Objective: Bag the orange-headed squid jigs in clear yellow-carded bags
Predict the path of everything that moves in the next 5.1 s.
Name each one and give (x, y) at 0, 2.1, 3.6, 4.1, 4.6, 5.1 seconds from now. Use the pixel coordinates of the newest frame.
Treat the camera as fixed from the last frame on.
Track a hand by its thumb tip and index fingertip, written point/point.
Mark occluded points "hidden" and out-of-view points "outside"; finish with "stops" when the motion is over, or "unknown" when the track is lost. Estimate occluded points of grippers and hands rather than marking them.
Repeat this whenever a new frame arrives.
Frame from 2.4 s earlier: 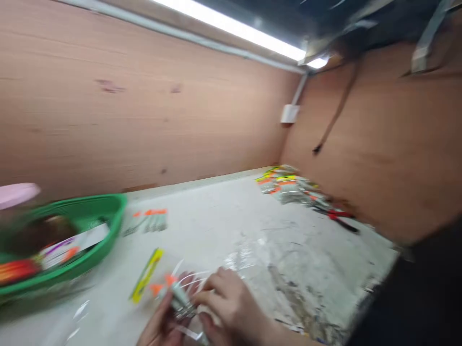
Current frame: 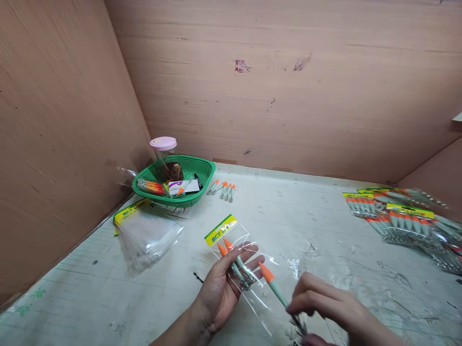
orange-headed squid jig: (232, 263) (230, 267) (233, 273) stops
orange-headed squid jig: (279, 293) (241, 257) (245, 261) stops
orange-headed squid jig: (232, 192) (270, 282) (248, 254) (252, 256) stops
left hand: (238, 248)/(247, 244) (238, 248)/(243, 247) (240, 249)/(248, 248) (246, 253)/(256, 256) (242, 252)/(252, 252) (242, 253)/(253, 252)
right hand: (294, 321)/(284, 313) (287, 307)/(275, 298) (272, 291)/(266, 279) (267, 289)/(262, 277) (274, 291)/(261, 276) (270, 284)/(267, 275)

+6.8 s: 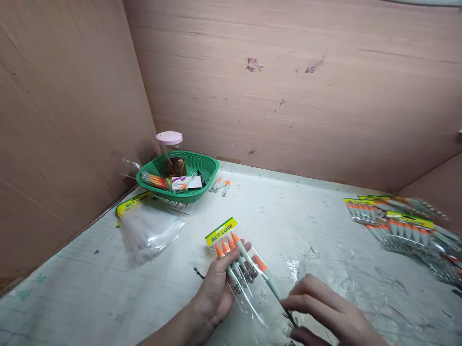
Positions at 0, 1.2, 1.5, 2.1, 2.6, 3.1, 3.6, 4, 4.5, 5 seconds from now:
clear bag with yellow header card: (235, 262) (241, 268) (241, 268) (241, 268) (242, 269) (241, 268) (238, 265) (240, 266) (241, 269) (243, 272)
orange-headed squid jig: (227, 266) (231, 271) (230, 272) (231, 274) (233, 272) (231, 271) (230, 273) (231, 273) stops
orange-headed squid jig: (233, 263) (238, 269) (237, 271) (238, 272) (239, 270) (238, 268) (236, 268) (239, 269) stops
orange-headed squid jig: (239, 259) (245, 267) (243, 267) (244, 269) (245, 268) (243, 265) (242, 264) (244, 266) stops
orange-headed squid jig: (243, 252) (251, 262) (249, 262) (249, 261) (250, 264) (249, 263) (248, 261) (250, 262) (250, 262) (252, 267)
orange-headed squid jig: (272, 284) (264, 269) (262, 272) (261, 273) (260, 275) (259, 271) (258, 266) (261, 268) (260, 265) (262, 269)
left hand: (240, 247)/(241, 243) (251, 255)/(251, 251) (252, 256)/(251, 253) (256, 261)/(254, 258) (260, 267)/(256, 259) (257, 261)/(254, 254) (252, 256)/(249, 250) (253, 258)/(252, 252) (255, 259)/(250, 255) (257, 261)/(253, 255)
right hand: (288, 315)/(281, 303) (293, 320)/(276, 308) (290, 322)/(274, 311) (275, 297)/(270, 304) (277, 305)/(264, 301) (286, 309)/(270, 301) (296, 310)/(290, 310) (286, 309)/(283, 300) (285, 305)/(281, 284) (287, 308)/(280, 291)

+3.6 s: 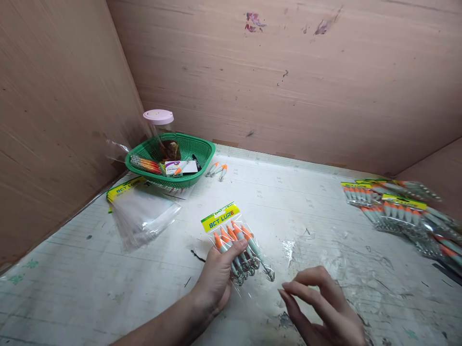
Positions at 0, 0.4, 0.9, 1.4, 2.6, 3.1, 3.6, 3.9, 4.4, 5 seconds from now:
clear bag with yellow header card: (235, 247) (236, 248) (238, 251) (239, 254) (249, 252) (251, 250) (252, 250) (251, 251) (254, 251) (250, 251)
orange-headed squid jig: (226, 255) (228, 255) (228, 256) (229, 257) (240, 252) hidden hidden hidden hidden hidden
orange-headed squid jig: (232, 250) (235, 251) (235, 252) (236, 254) (245, 251) hidden hidden hidden hidden hidden
orange-headed squid jig: (239, 246) (241, 248) (241, 249) (243, 250) (251, 250) hidden hidden hidden hidden hidden
orange-headed squid jig: (245, 243) (247, 244) (246, 244) (249, 249) (256, 250) hidden hidden hidden hidden hidden
orange-headed squid jig: (255, 248) (257, 250) (256, 247) (257, 251) (263, 252) (268, 260) stops
left hand: (249, 239)/(246, 232) (250, 240)/(248, 235) (251, 242)/(247, 237) (253, 244)/(250, 237) (253, 250)/(222, 223) (257, 275)/(269, 245) (258, 274)/(271, 251) (261, 269)/(270, 253) (263, 272)/(276, 257) (258, 266)/(272, 248)
right hand: (292, 287)/(286, 288) (281, 286)/(279, 279) (280, 283)/(277, 265) (282, 285)/(276, 270) (279, 283)/(274, 283) (279, 282)/(272, 280) (279, 279)/(277, 288) (278, 279)/(278, 286) (277, 282)/(277, 282) (279, 281)/(274, 282)

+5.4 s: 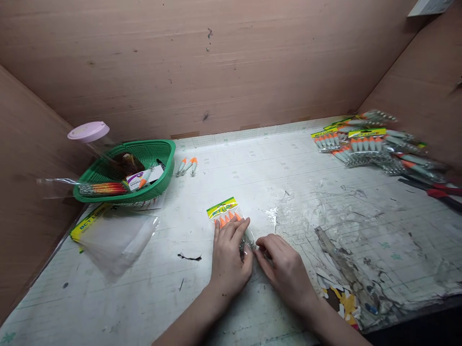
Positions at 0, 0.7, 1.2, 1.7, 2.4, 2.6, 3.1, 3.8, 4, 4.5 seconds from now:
orange-headed squid jig: (249, 235) hidden hidden (243, 225) hidden hidden hidden (245, 230) stops
left hand: (241, 247)/(250, 221) (241, 248)/(250, 223) (242, 250)/(251, 242) (242, 249)/(248, 260) (237, 254)/(242, 219) (238, 253)/(244, 219) (237, 252)/(244, 219) (229, 270)/(215, 247) (229, 269)/(214, 248) (228, 271)/(215, 252)
right hand: (260, 248)/(256, 253) (258, 247)/(254, 254) (262, 247)/(257, 257) (261, 247)/(257, 258) (261, 246)/(257, 255) (261, 246)/(257, 255) (258, 248)/(256, 258) (246, 276)/(241, 285) (241, 279)/(240, 284) (248, 280)/(256, 288)

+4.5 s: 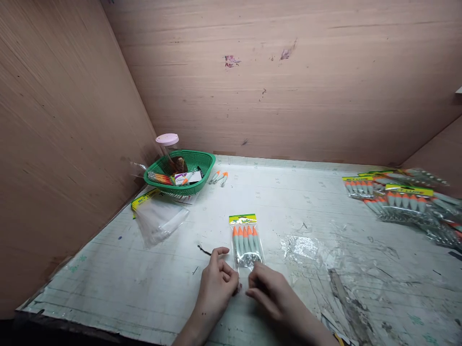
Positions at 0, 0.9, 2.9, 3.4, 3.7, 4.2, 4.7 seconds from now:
clear bag with yellow header card: (246, 244) (250, 260) (416, 198) (402, 194) (405, 197) stops
orange-headed squid jig: (237, 246) (239, 260) hidden hidden hidden hidden hidden
orange-headed squid jig: (242, 245) (245, 260) hidden hidden hidden hidden hidden
orange-headed squid jig: (246, 244) (250, 260) hidden hidden hidden hidden hidden
orange-headed squid jig: (251, 243) (256, 260) hidden hidden hidden hidden hidden
orange-headed squid jig: (257, 243) (261, 260) hidden hidden hidden hidden hidden
left hand: (236, 274)/(228, 254) (227, 294)/(237, 303) unknown
right hand: (253, 284)/(258, 294) (280, 301)/(268, 303) (453, 192)/(448, 192) (376, 199)/(381, 190) (385, 260)/(380, 235) (321, 254)/(321, 220) (374, 262)/(371, 244)

